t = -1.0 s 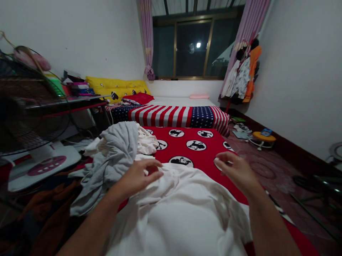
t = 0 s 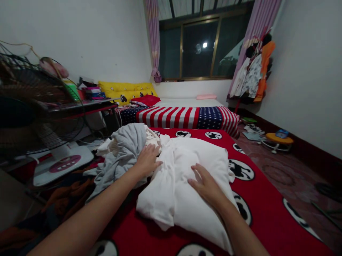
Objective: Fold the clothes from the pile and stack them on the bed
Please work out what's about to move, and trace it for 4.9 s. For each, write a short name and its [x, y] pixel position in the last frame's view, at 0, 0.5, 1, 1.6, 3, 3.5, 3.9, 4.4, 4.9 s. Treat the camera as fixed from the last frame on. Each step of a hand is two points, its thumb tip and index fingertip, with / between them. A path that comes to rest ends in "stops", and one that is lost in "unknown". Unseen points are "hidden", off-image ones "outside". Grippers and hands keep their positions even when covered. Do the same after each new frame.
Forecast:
white T-shirt: [186, 183] [183, 186] [192, 186] [182, 184] [188, 221] [200, 199] [177, 204] [177, 211] [196, 209]
left hand: [159, 162]/[161, 148] [150, 166]/[150, 167] [165, 196]/[160, 186] [147, 217]/[146, 214] [154, 204]/[157, 203] [191, 181]/[186, 167] [170, 160]/[173, 157] [172, 160]/[176, 158] [174, 161]/[177, 159]
right hand: [191, 179]/[192, 169] [193, 181]/[192, 174] [221, 192]/[230, 195] [199, 200]/[203, 171] [257, 201]/[253, 195] [233, 173]/[233, 172] [196, 216]/[192, 218] [207, 209]/[203, 207] unknown

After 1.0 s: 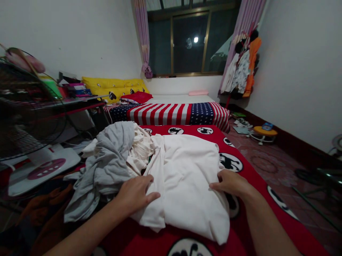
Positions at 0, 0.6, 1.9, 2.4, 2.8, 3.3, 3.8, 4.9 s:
white T-shirt: [184, 181] [174, 180] [180, 216] [193, 193] [169, 200] [169, 206] [188, 203] [183, 203]
left hand: [157, 193]/[152, 183] [138, 216]/[138, 213] [143, 204]/[147, 201] [183, 176]/[179, 162] [162, 157]/[165, 153] [163, 157]/[168, 154] [166, 157]/[169, 155] [170, 163]/[171, 158]
right hand: [212, 185]/[220, 187] [191, 194]/[195, 166] [245, 190]/[241, 185] [223, 165]/[223, 164] [187, 210]/[183, 212] [198, 202]/[194, 200] unknown

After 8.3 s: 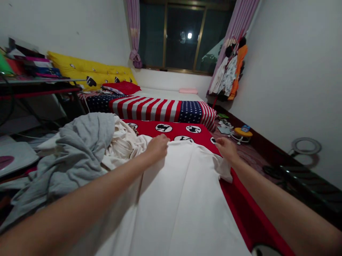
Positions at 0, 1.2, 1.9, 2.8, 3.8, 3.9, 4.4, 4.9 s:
white T-shirt: [179, 196] [177, 207] [163, 244] [161, 251] outside outside [174, 253] [177, 251]
left hand: [165, 147]/[168, 143] [160, 169]/[160, 158] [102, 218]/[109, 204] [79, 213]/[86, 207] outside/[49, 255] outside/[48, 245] outside outside/[145, 230]
right hand: [215, 144]/[214, 142] [247, 174]/[247, 171] [240, 244]/[236, 230] [265, 248]/[259, 242] outside outside outside outside/[222, 238]

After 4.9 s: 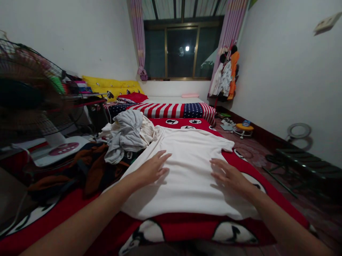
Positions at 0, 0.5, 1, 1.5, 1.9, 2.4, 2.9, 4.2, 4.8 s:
white T-shirt: [187, 167] [189, 167] [189, 164] [190, 162] [187, 155] [181, 153] [179, 155] [176, 154] [176, 155]
left hand: [165, 172]/[169, 158] [161, 202]/[166, 205] [174, 191]/[180, 184] [182, 153]/[181, 145] [182, 152]/[182, 144] [168, 139]/[170, 135] [158, 126]/[155, 127] [149, 120]/[149, 117] [162, 125]/[162, 126]
right hand: [216, 174]/[212, 166] [220, 190]/[221, 194] [209, 174]/[214, 180] [203, 152]/[207, 145] [181, 136]/[181, 132] stops

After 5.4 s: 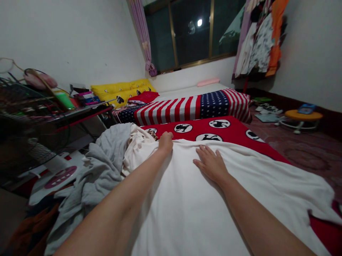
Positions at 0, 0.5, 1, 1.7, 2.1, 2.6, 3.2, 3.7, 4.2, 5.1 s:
white T-shirt: [195, 196] [198, 199] [204, 201] [186, 219] [173, 229] [164, 224] [170, 239] [199, 246] [220, 228] [226, 219]
left hand: [170, 138]/[173, 137] [184, 144]/[186, 142] [199, 149]/[197, 142] [124, 228]/[126, 226] outside outside outside outside outside outside
right hand: [196, 159]/[196, 150] [201, 154]/[200, 148] [200, 156]/[201, 148] [205, 153]/[203, 152] [193, 154]/[196, 156] [131, 158]/[135, 157] unknown

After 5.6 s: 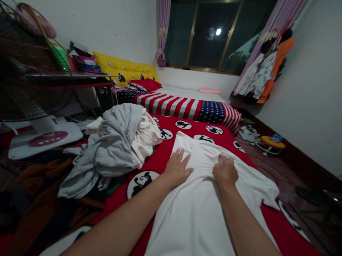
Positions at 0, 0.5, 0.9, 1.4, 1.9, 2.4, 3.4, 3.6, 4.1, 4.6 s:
white T-shirt: [206, 196] [201, 185] [205, 187] [203, 204] [213, 224] [219, 232] [211, 203] [213, 203] [213, 203] [201, 210]
left hand: [192, 169]/[189, 155] [194, 169]/[190, 154] [194, 168]/[191, 156] [193, 169]/[191, 156] [164, 205]/[171, 195] outside [209, 180]/[206, 166] [208, 180]/[206, 166] [208, 180]/[205, 166] [192, 153]/[192, 148]
right hand: [220, 164]/[219, 156] [182, 144]/[179, 142] [180, 138]/[178, 134] [200, 203]/[189, 192] outside outside [256, 194]/[254, 186] [264, 182]/[269, 182] [255, 185]/[260, 187] [221, 148]/[223, 146]

